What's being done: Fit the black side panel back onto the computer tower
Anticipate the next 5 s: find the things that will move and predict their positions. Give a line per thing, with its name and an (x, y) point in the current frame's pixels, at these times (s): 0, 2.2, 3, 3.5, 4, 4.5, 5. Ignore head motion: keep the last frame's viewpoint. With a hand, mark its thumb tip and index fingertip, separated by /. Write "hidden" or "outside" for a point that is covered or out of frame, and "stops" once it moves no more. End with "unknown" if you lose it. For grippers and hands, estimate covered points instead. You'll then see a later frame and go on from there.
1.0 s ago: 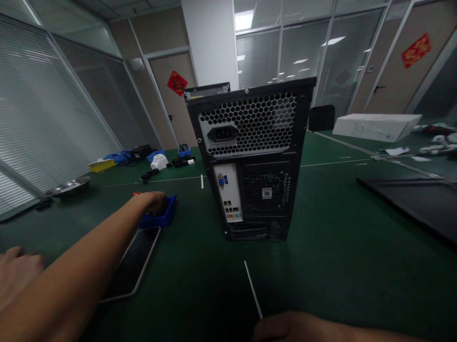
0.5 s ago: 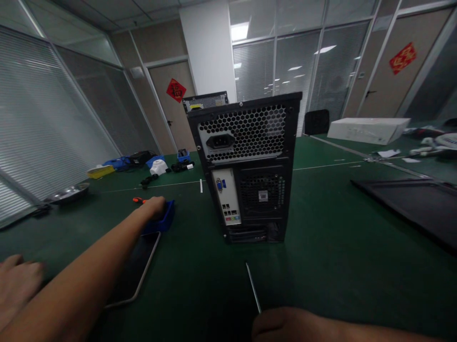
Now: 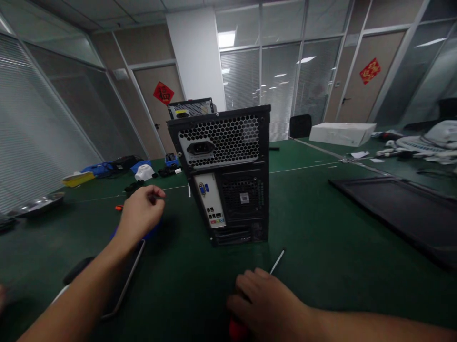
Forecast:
black side panel: (401, 211) (292, 178) (274, 190) (270, 186) (270, 186) (272, 184) (265, 181)
long screwdriver with red and black handle: (270, 274) (259, 282) stops
left hand: (161, 200)/(163, 198) (239, 285)/(248, 293) (241, 294)/(246, 303) stops
right hand: (235, 338)/(234, 309) (302, 148)/(341, 125) (253, 176)/(256, 138) (251, 177)/(257, 140) (257, 175)/(255, 135) (256, 168)/(253, 140) (248, 163)/(254, 136)

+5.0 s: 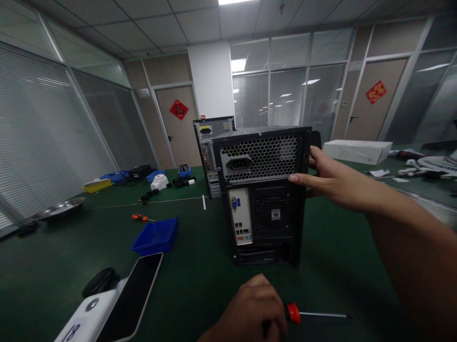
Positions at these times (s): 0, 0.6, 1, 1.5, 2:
left hand: (275, 320)/(284, 338) (273, 319)/(282, 335) (269, 317)/(281, 326) (269, 318)/(281, 328) (270, 305)/(279, 310)
right hand: (288, 179)/(287, 153) (290, 186)/(289, 153) (290, 190)/(288, 158) (291, 188)/(291, 154) (303, 341)/(296, 299)

